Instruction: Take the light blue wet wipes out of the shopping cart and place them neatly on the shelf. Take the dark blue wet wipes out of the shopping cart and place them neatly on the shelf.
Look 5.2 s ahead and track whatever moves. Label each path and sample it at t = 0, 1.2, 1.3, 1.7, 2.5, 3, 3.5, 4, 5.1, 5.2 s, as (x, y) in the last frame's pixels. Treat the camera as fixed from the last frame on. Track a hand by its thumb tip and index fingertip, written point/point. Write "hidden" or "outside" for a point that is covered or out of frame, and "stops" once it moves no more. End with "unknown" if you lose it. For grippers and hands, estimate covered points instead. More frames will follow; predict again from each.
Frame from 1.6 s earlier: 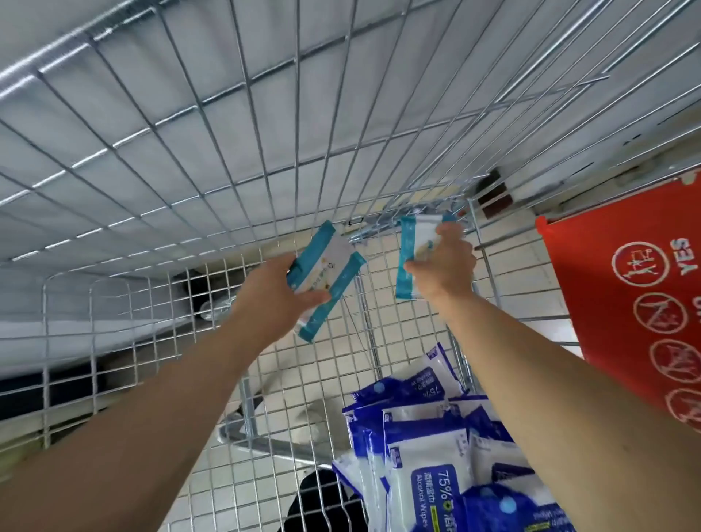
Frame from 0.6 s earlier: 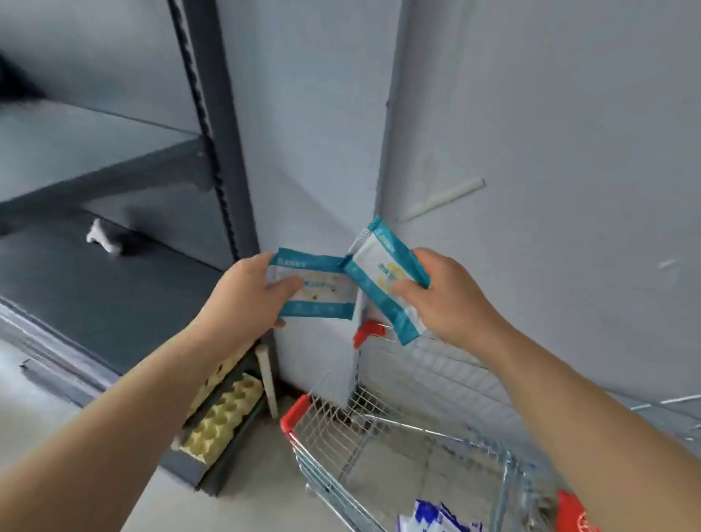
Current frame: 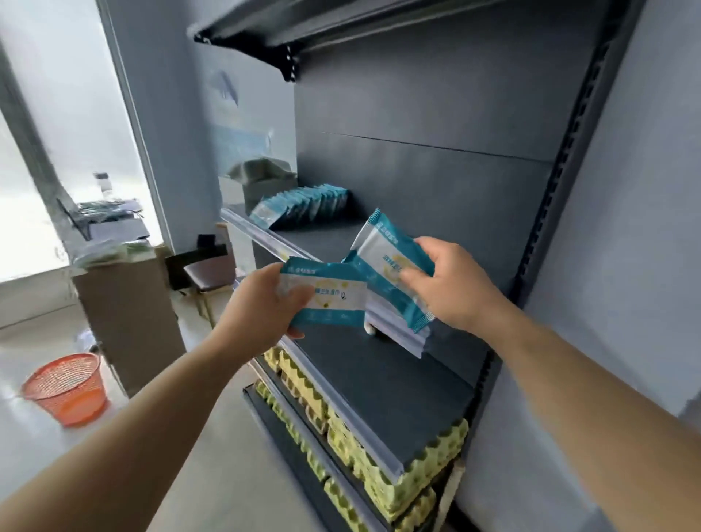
light blue wet wipes pack: (323, 294) (264, 214) (266, 215) (264, 211) (265, 209) hidden hidden hidden hidden hidden
light blue wet wipes pack: (391, 269) (274, 191) (271, 194) (261, 201) (262, 206) (257, 213) (258, 211) (258, 211) (258, 211) hidden
left hand: (309, 283)/(309, 283) (256, 206)/(256, 200) (258, 208)/(261, 202) (263, 206)/(259, 207) (259, 209)/(264, 204) (257, 206)/(270, 202) (274, 185)/(281, 187) (284, 196)/(291, 195) (274, 248)/(282, 252) (287, 276)/(292, 280)
right hand: (399, 266)/(396, 268) (277, 195)/(277, 191) (274, 199)/(274, 194) (263, 204)/(269, 198) (261, 212)/(294, 193) (258, 204)/(294, 196) (284, 186)/(322, 192) (296, 191)/(320, 194) (277, 261)/(296, 264) (289, 299)/(305, 307)

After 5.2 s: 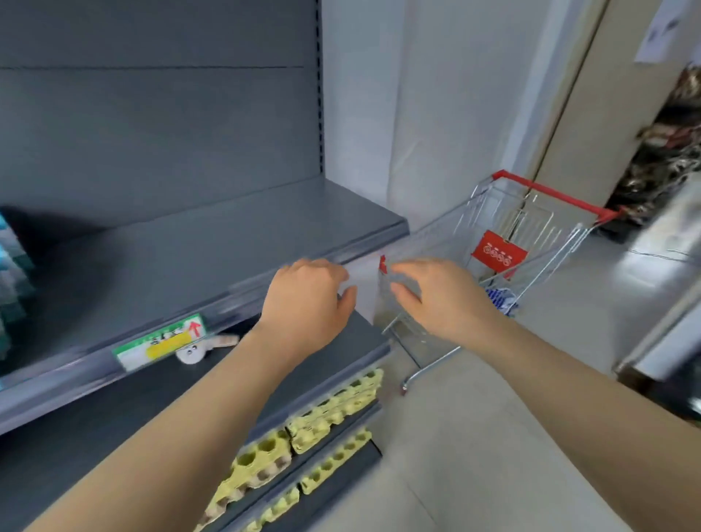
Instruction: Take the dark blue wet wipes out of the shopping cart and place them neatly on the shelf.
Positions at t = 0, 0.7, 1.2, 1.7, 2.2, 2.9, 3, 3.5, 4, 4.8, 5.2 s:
dark blue alcohol wipes pack: hidden hidden hidden (490, 285) (484, 299) (480, 300) (477, 299) (475, 300) (478, 296) (465, 253) (471, 198)
dark blue alcohol wipes pack: hidden hidden hidden hidden hidden hidden hidden hidden (477, 287) (462, 246) (461, 193)
dark blue alcohol wipes pack: hidden hidden hidden (508, 281) (506, 293) (500, 280) (499, 280) (495, 285) (495, 291) (478, 238) (482, 175)
dark blue alcohol wipes pack: hidden hidden hidden hidden hidden (500, 253) (500, 253) (500, 253) (503, 266) (490, 225) (499, 174)
left hand: (348, 284)/(336, 291) (497, 239)/(484, 242) (493, 234)/(487, 239) (480, 278)/(474, 277) (478, 296)/(472, 292) (475, 296)/(469, 293) (473, 296)/(466, 293) (471, 295)/(463, 294) (477, 292)/(472, 291) (463, 253)/(461, 249) (464, 202)/(461, 198)
right hand: (396, 283)/(398, 277) (538, 233)/(534, 238) (523, 230)/(526, 234) (499, 273)/(495, 273) (499, 293)/(494, 293) (497, 274)/(487, 272) (498, 274)/(485, 270) (499, 284)/(497, 281) (501, 288)/(496, 287) (484, 240)/(486, 237) (480, 183)/(479, 179)

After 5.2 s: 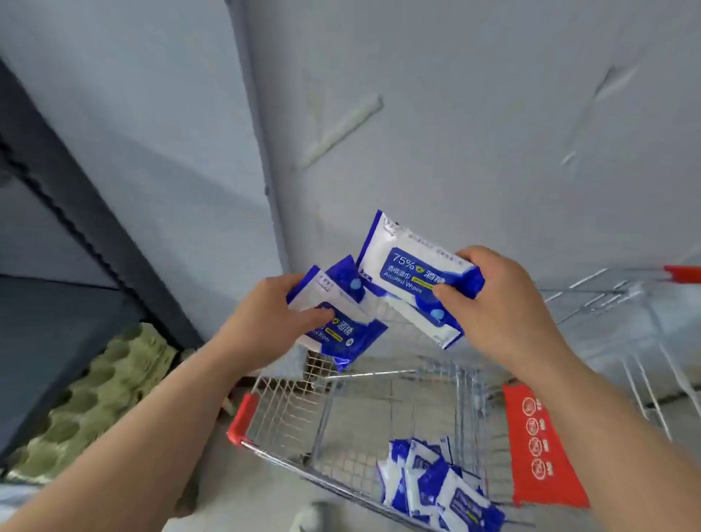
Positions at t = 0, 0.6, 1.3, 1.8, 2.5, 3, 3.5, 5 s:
dark blue alcohol wipes pack: (334, 318) hidden hidden outside outside outside outside outside
dark blue alcohol wipes pack: (350, 283) hidden hidden outside hidden hidden hidden outside
dark blue alcohol wipes pack: (418, 269) hidden outside outside outside stops
dark blue alcohol wipes pack: (422, 313) hidden outside outside outside stops

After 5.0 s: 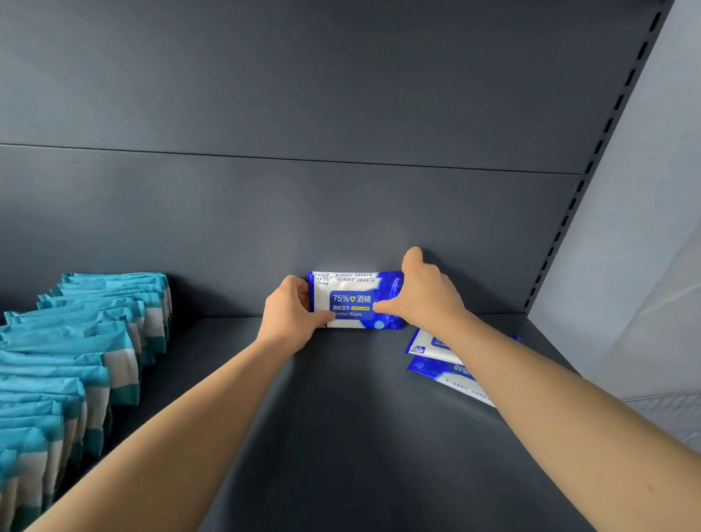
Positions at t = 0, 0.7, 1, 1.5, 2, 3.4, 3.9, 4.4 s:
dark blue alcohol wipes pack: (357, 301) (378, 310) (378, 310) (378, 310) (378, 310) hidden hidden hidden
dark blue alcohol wipes pack: (438, 346) (504, 342) (501, 358) (463, 300) (433, 306) (365, 318) hidden hidden
dark blue alcohol wipes pack: (451, 380) (469, 376) (466, 382) (408, 307) (350, 312) (352, 368) hidden hidden
left hand: (334, 314)/(312, 292) (433, 376)/(411, 345) (437, 381)/(424, 355) (428, 340)/(428, 332) (326, 303)/(325, 289) (525, 375)/(504, 351) outside outside
right hand: (375, 305)/(409, 272) (516, 347)/(521, 348) (509, 363)/(515, 363) (470, 305)/(471, 305) (445, 311)/(441, 296) (572, 376)/(568, 341) outside outside

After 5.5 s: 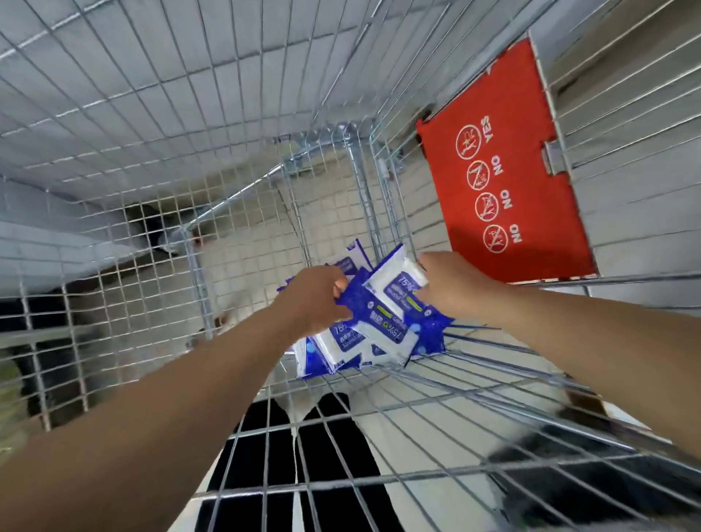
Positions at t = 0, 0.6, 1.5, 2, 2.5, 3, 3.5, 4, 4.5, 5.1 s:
bunch of dark blue alcohol wipes packs: (375, 318) (342, 286) (322, 311) (292, 291) (289, 287) outside hidden hidden hidden hidden
bunch of dark blue alcohol wipes packs: (425, 335) (425, 335) (425, 335) (396, 336) (411, 325) hidden hidden hidden hidden hidden
left hand: (349, 311)/(346, 291) (326, 272)/(323, 252) (311, 303)/(300, 285) (280, 292)/(275, 277) (275, 289)/(272, 273) outside unknown
right hand: (421, 288)/(422, 283) (398, 288)/(396, 286) (358, 273)/(361, 250) (388, 332)/(388, 313) (405, 326)/(389, 301) outside unknown

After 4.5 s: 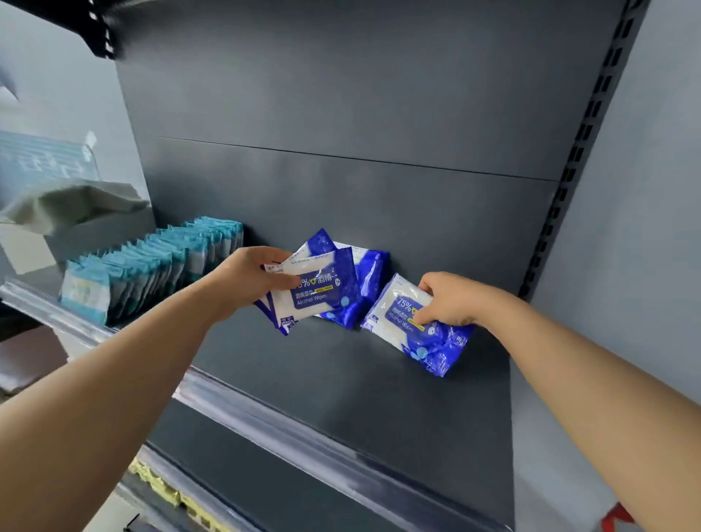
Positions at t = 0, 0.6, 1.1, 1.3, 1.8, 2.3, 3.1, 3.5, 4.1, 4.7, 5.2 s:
dark blue alcohol wipes pack: (342, 315) (342, 315) (342, 315) (342, 315) (342, 315) (342, 315) (342, 315) (342, 315) (333, 302) (336, 278) (342, 262)
bunch of dark blue alcohol wipes packs: (310, 285) (326, 282) (321, 291) (319, 294) (313, 293) (329, 275) (314, 282) (312, 286) (332, 289) (329, 289) (310, 275)
bunch of dark blue alcohol wipes packs: (418, 325) (365, 319) (365, 319) (365, 319) (388, 324) (392, 317) (335, 280) (324, 293) (347, 301) (346, 298) (319, 281)
left hand: (297, 282)/(301, 265) (300, 281)/(317, 265) (284, 264)/(293, 268) (289, 262)/(297, 272) (293, 285)/(301, 268) (310, 264)/(316, 250) (314, 290)/(318, 263) (309, 291)/(317, 265) (309, 291)/(308, 291) (309, 274)/(314, 260) (314, 279)/(313, 251)
right hand: (416, 322)/(421, 308) (353, 288)/(371, 291) (372, 300)/(373, 296) (354, 303)/(360, 299) (385, 326)/(415, 319) (396, 324)/(417, 313) (355, 283)/(362, 280) (339, 300)/(354, 265) (356, 313)/(369, 289) (355, 311)/(367, 286) (330, 292)/(377, 242)

